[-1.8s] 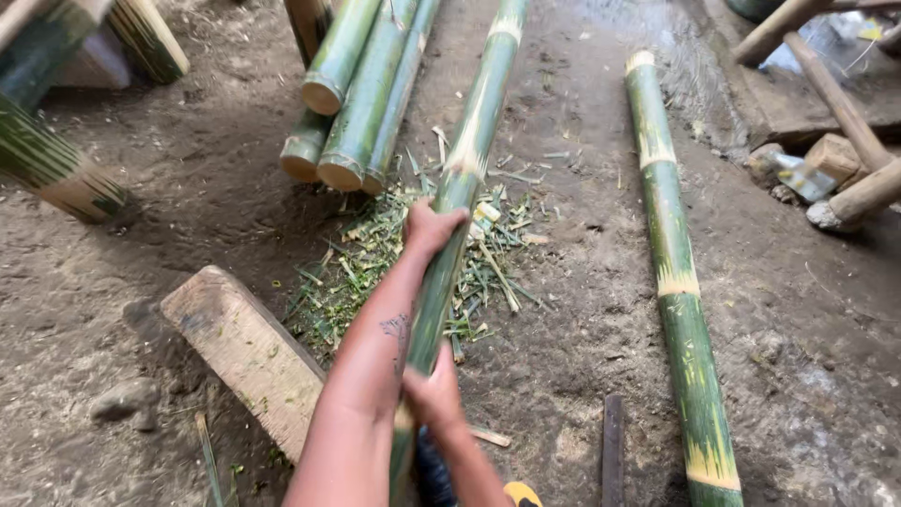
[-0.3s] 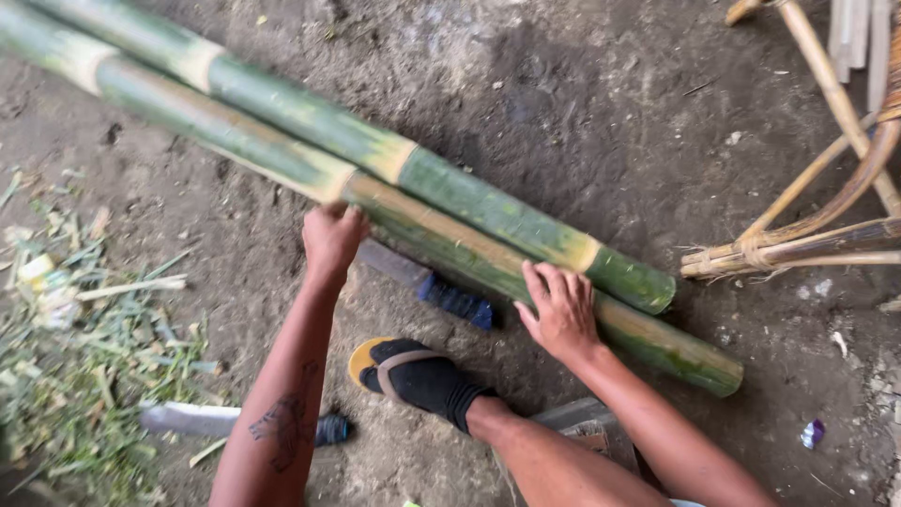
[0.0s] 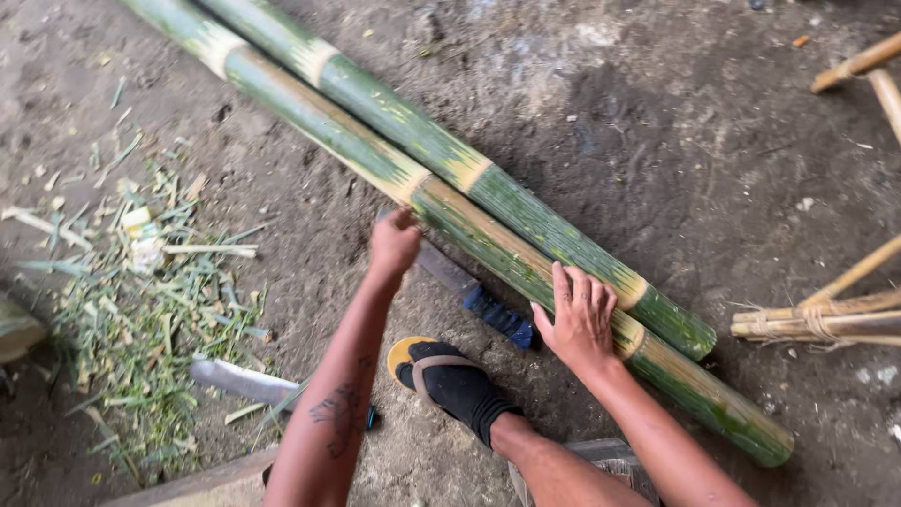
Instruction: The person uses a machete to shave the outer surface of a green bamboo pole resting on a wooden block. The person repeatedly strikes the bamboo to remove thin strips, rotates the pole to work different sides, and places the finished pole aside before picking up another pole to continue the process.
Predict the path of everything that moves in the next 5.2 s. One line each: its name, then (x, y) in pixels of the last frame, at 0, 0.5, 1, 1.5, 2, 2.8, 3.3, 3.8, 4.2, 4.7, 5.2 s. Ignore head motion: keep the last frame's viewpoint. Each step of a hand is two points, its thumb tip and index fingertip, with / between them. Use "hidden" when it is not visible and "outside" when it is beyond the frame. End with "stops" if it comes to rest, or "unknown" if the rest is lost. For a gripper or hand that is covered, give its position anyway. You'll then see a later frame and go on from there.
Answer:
green bamboo pole with shaved nodes: (345, 137) (337, 145) (252, 145) stops
green bamboo pole with a scratched streak: outside outside outside outside outside outside outside outside (77, 178) (196, 204) (86, 190)
left hand: (417, 224)/(413, 203) (444, 247)/(433, 232) (331, 283)/(344, 286) (245, 376)/(268, 366) (196, 391)/(205, 380) (99, 401)/(97, 393) (63, 405)/(60, 397) (172, 240)/(197, 242) (374, 226)/(367, 210) (213, 159)/(240, 169) (308, 147)/(304, 135)
right hand: (534, 305)/(558, 261) (516, 303)/(538, 249) (352, 324)/(342, 318) (263, 390)/(266, 383) (198, 400)/(202, 399) outside/(10, 331) (39, 341)/(72, 336) (299, 276)/(312, 262) (249, 226)/(236, 133) (400, 262)/(381, 177) (229, 238)/(131, 125)

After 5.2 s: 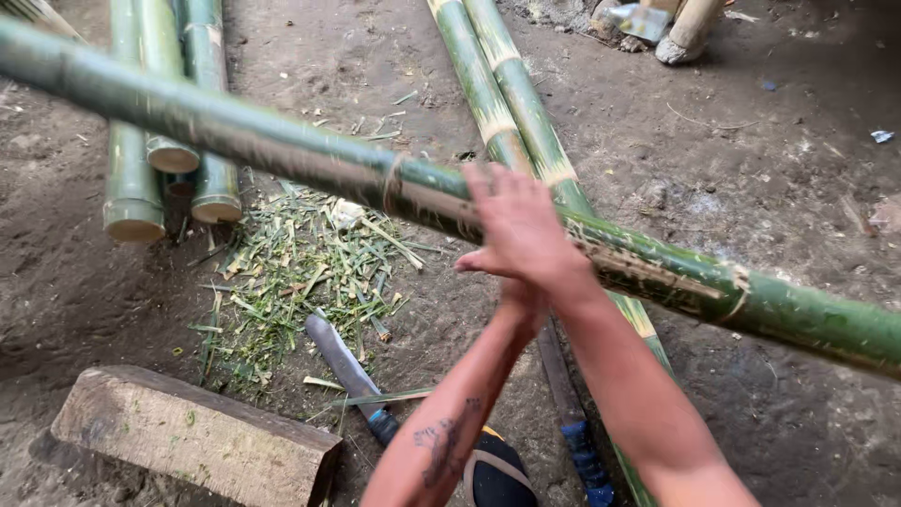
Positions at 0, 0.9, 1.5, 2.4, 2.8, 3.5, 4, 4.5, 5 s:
green bamboo pole with a scratched streak: (458, 201) (291, 366) (262, 261) (224, 292) (209, 309) (217, 303) (209, 310) (225, 313) (238, 288)
machete with a silver blade and dark handle: (365, 394) (365, 394) (365, 394) (363, 386) (315, 418) (253, 487) (263, 457) (312, 362) (276, 425)
left hand: (558, 244)/(548, 228) outside/(153, 440) (283, 423)/(228, 405) (297, 445)/(265, 421) outside outside outside outside outside
right hand: (468, 271)/(480, 165) (395, 325)/(319, 304) (308, 216)/(273, 204) (384, 431)/(394, 390) (367, 459)/(370, 420) (355, 494)/(339, 464) (358, 435)/(340, 419) (392, 390)/(386, 372) (370, 442)/(357, 424)

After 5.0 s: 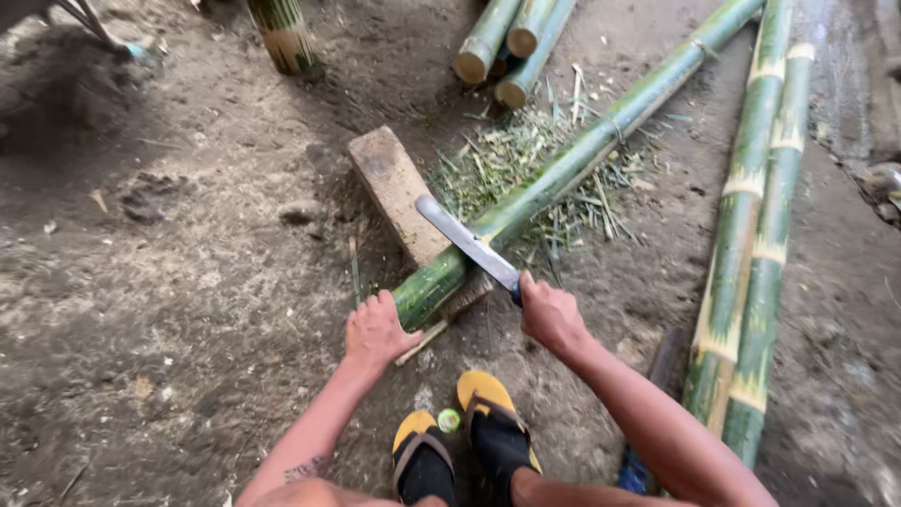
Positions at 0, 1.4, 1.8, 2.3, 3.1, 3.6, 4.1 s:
machete with a silver blade and dark handle: (481, 255) (517, 239) (479, 257) (467, 271) (557, 219) (527, 246) (460, 284)
left hand: (417, 336)/(383, 305) (416, 340)/(381, 308) (415, 330)/(382, 301) (414, 333)/(380, 306) (407, 325)/(370, 281) (391, 277)/(374, 279) (411, 342)/(376, 317)
right hand: (517, 317)/(516, 300) (556, 292)/(554, 287) (526, 315)/(525, 304) (529, 313)/(528, 300) (562, 286)/(576, 277) (550, 301)/(568, 279) (510, 317)/(531, 308)

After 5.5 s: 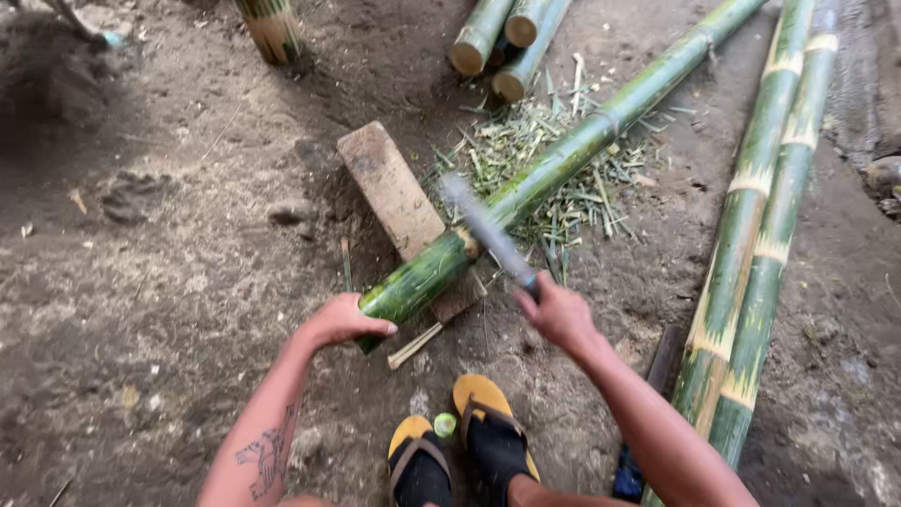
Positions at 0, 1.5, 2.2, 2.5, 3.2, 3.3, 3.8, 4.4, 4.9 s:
machete with a silver blade and dark handle: (497, 244) (517, 237) (451, 285) (531, 224) (432, 308) (472, 260) (523, 238) (451, 274) (424, 305)
left hand: (393, 331)/(377, 322) (403, 341)/(371, 326) (397, 329)/(377, 323) (391, 322)/(374, 327) (383, 307)/(371, 317) (385, 309)/(373, 320) (390, 341)/(355, 301) (397, 340)/(363, 310) (397, 333)/(365, 309)
right hand: (519, 299)/(534, 295) (529, 296)/(549, 293) (493, 330)/(510, 311) (528, 287)/(546, 289) (486, 335)/(503, 317) (503, 311)/(521, 299) (532, 300)/(550, 302) (508, 313)/(514, 307) (494, 318)/(503, 304)

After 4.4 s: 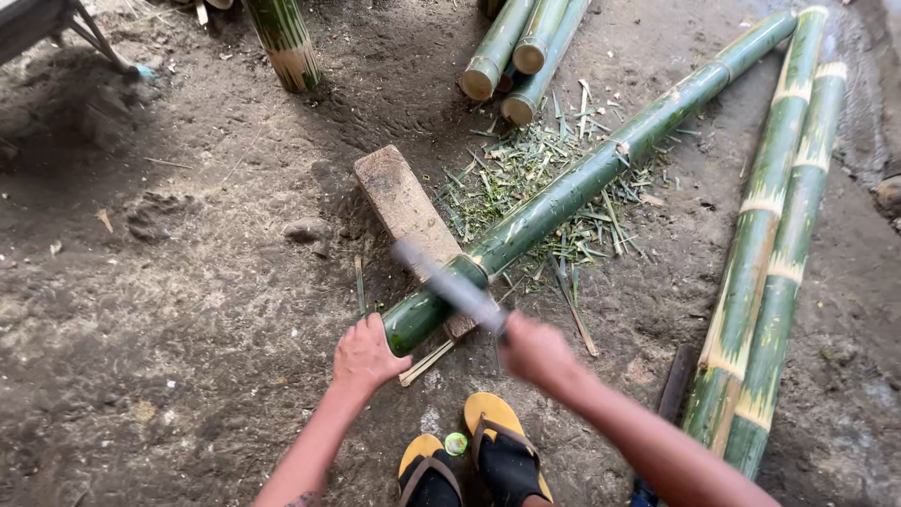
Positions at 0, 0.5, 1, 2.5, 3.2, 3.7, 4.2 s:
green bamboo pole with a scratched streak: (591, 172) (584, 171) (581, 167) (575, 166) (553, 170) (536, 152) (547, 160)
machete with a silver blade and dark handle: (462, 293) (434, 324) (440, 319) (522, 239) (484, 285) (485, 284) (504, 275)
left hand: (408, 359)/(374, 328) (408, 352)/(376, 327) (406, 350)/(373, 328) (396, 341)/(379, 331) (355, 354)/(334, 331) (387, 378)/(354, 350) (427, 387)/(387, 357)
right hand: (518, 332)/(525, 326) (504, 337)/(513, 323) (507, 335)/(512, 330) (538, 298)/(550, 297) (519, 337)/(537, 328) (510, 338)/(530, 335) (524, 316)/(542, 321)

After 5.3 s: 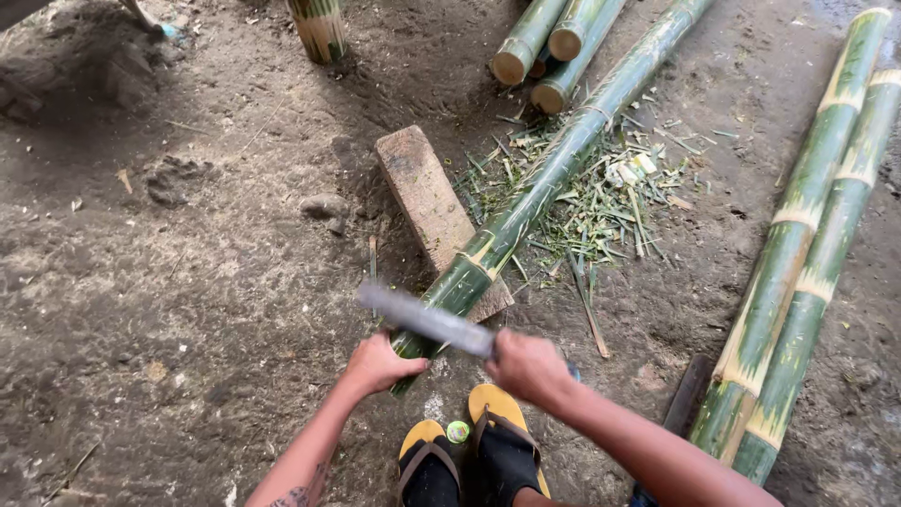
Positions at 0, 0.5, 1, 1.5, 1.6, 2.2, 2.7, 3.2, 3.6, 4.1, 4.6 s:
machete with a silver blade and dark handle: (448, 330) (435, 331) (481, 262) (487, 258) (541, 217) (531, 235) (544, 234) (471, 289) (507, 251) (556, 218) (512, 246)
left hand: (427, 365)/(394, 336) (423, 359)/(415, 342) (425, 355)/(412, 340) (415, 351)/(408, 342) (415, 351)/(404, 349) (424, 369)/(387, 335) (424, 369)/(387, 334) (426, 366)/(391, 338) (430, 363)/(394, 333) stops
right hand: (507, 331)/(521, 336) (492, 338)/(509, 332) (523, 299)/(535, 311) (525, 293)/(535, 304) (548, 268)/(556, 287) (549, 282)/(560, 297) (550, 288)/(562, 307) (510, 333)/(527, 328) (534, 285)/(548, 295) (572, 259)/(584, 280) (533, 297)/(548, 310)

